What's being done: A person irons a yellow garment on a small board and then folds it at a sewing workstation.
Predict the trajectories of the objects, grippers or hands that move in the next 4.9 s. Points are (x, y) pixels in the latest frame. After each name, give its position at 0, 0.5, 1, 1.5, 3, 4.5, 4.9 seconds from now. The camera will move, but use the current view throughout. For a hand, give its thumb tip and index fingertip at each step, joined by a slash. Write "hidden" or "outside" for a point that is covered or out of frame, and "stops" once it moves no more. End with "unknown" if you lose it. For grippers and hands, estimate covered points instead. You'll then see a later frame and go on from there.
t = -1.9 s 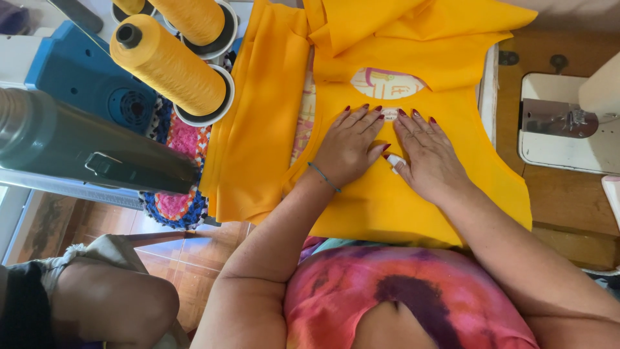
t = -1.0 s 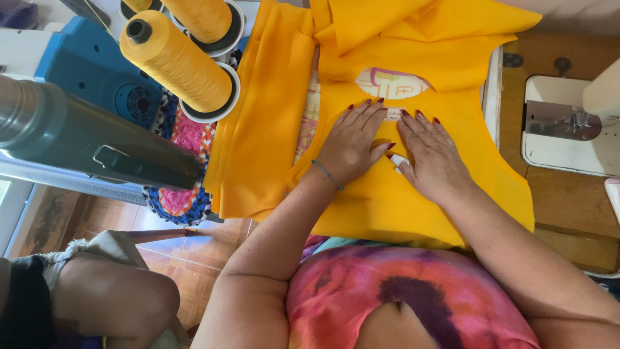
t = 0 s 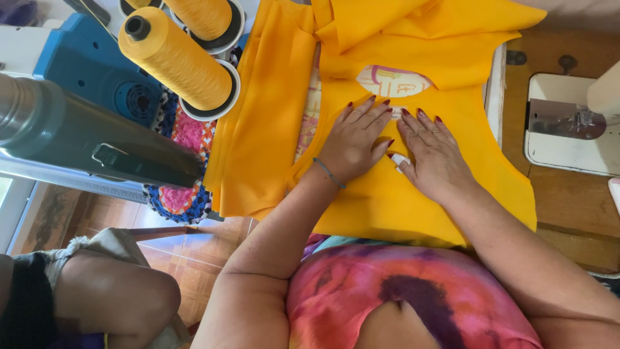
yellow sleeveless garment panel: (405, 189) (405, 189) (405, 189) (405, 189) (405, 189) (406, 168) (406, 174)
left hand: (389, 143)/(391, 111) (390, 145)/(388, 119) (389, 144)/(387, 119) (389, 136)/(386, 112) (288, 235)/(282, 235) (286, 218)/(285, 221) (278, 135)/(270, 159)
right hand: (397, 157)/(400, 122) (397, 157)/(399, 122) (396, 156)/(399, 122) (400, 161)/(403, 122) (529, 280)/(530, 270) (598, 217)/(600, 207) (558, 141)/(569, 132)

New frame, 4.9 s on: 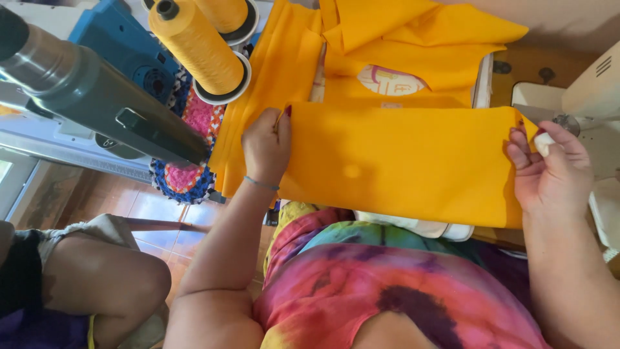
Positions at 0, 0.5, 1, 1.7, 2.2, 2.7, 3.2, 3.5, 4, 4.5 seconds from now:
yellow sleeveless garment panel: (399, 160) (399, 133) (402, 139) (364, 138) stops
white and lilac iron: (607, 208) (607, 208) (607, 208) (607, 208) outside (432, 155) (404, 108) (403, 108) (402, 107) (394, 101)
left hand: (284, 113)/(275, 135) (305, 80)/(300, 84) (315, 68)/(315, 49) (422, 149)/(412, 105) (390, 270)/(399, 259) (335, 216)/(338, 212) (340, 226)/(348, 222) (328, 206)/(331, 199) (326, 193)/(324, 188) (329, 193)/(328, 187)
right hand: (535, 134)/(543, 125) (517, 105)/(520, 94) (499, 115)/(507, 96) unknown

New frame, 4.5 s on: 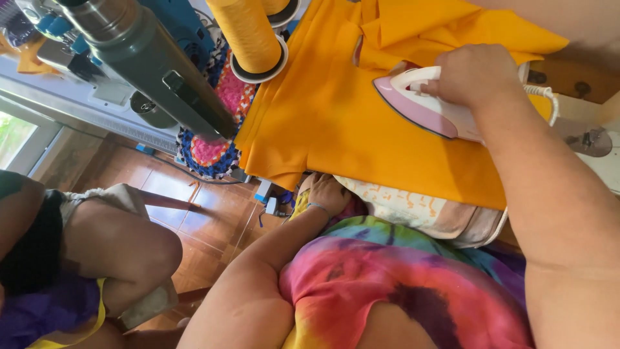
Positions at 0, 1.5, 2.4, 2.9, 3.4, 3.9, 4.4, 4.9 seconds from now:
white and lilac iron: (431, 102) (432, 104) (442, 110) (460, 114) (459, 113) (425, 96) (419, 92) (420, 88)
right hand: (423, 86)/(449, 79) (424, 81)/(458, 71) (436, 85)/(469, 76) (452, 88)/(484, 86) (454, 95)/(479, 91) (419, 83)/(440, 74) (413, 77)/(437, 67) (407, 74)/(440, 63)

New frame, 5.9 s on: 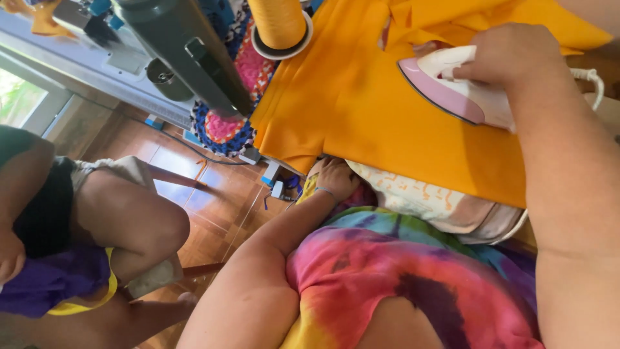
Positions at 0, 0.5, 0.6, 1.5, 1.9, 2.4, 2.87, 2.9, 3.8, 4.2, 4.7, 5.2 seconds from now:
white and lilac iron: (455, 89) (461, 78) (461, 83) (465, 90) (460, 84) (452, 76) (453, 80) (454, 81) (480, 93) (486, 98) (477, 104) (444, 76)
right hand: (452, 74)/(480, 63) (451, 60)/(484, 48) (455, 63)/(487, 59) (460, 75)/(489, 69) (457, 68)/(484, 58) (442, 67)/(475, 55) (447, 67)/(475, 56) (449, 69)/(477, 59) (476, 73)/(509, 68) (482, 77)/(517, 72) (469, 95)/(495, 86) (435, 67)/(462, 54)

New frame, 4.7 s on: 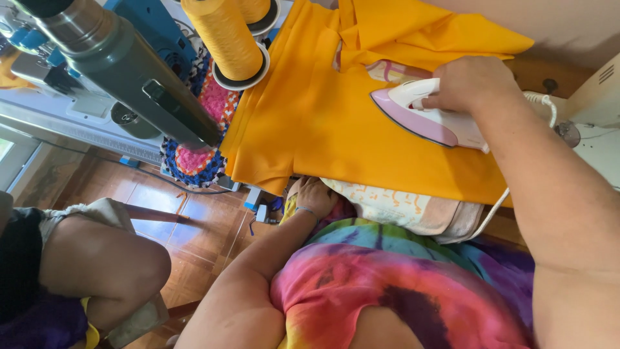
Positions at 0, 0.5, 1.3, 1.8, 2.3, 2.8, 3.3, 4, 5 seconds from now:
white and lilac iron: (429, 112) (398, 90) (395, 90) (421, 99) (433, 108) (409, 93) (406, 95) (412, 100) (401, 94)
right hand: (420, 105)/(443, 95) (389, 83)/(411, 69) (388, 79)/(413, 67) (414, 81)/(443, 75) (427, 96)/(452, 88) (401, 86)/(424, 72) (398, 90)/(418, 75) (404, 94)/(425, 79) (397, 81)/(419, 72)

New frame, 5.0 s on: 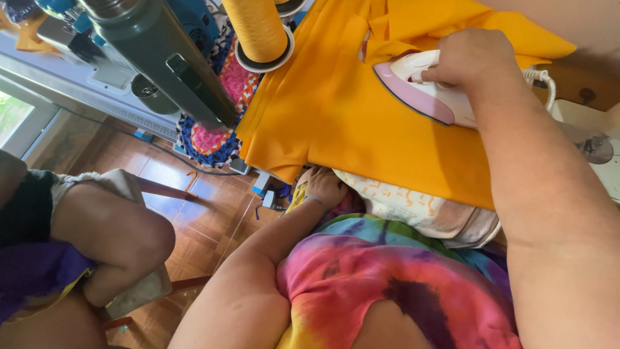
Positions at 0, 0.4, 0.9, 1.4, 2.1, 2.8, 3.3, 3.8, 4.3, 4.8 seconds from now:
white and lilac iron: (426, 89) (418, 87) (415, 86) (411, 85) (439, 95) (438, 89) (457, 112) (437, 104) (418, 81) (429, 100)
right hand: (424, 75)/(448, 67) (411, 75)/(440, 62) (408, 71)/(434, 60) (404, 72)/(430, 59) (434, 77)/(464, 74) (432, 71)/(464, 65) (449, 93)/(483, 103) (429, 92)/(455, 83) (407, 77)/(433, 60) (423, 88)/(448, 80)

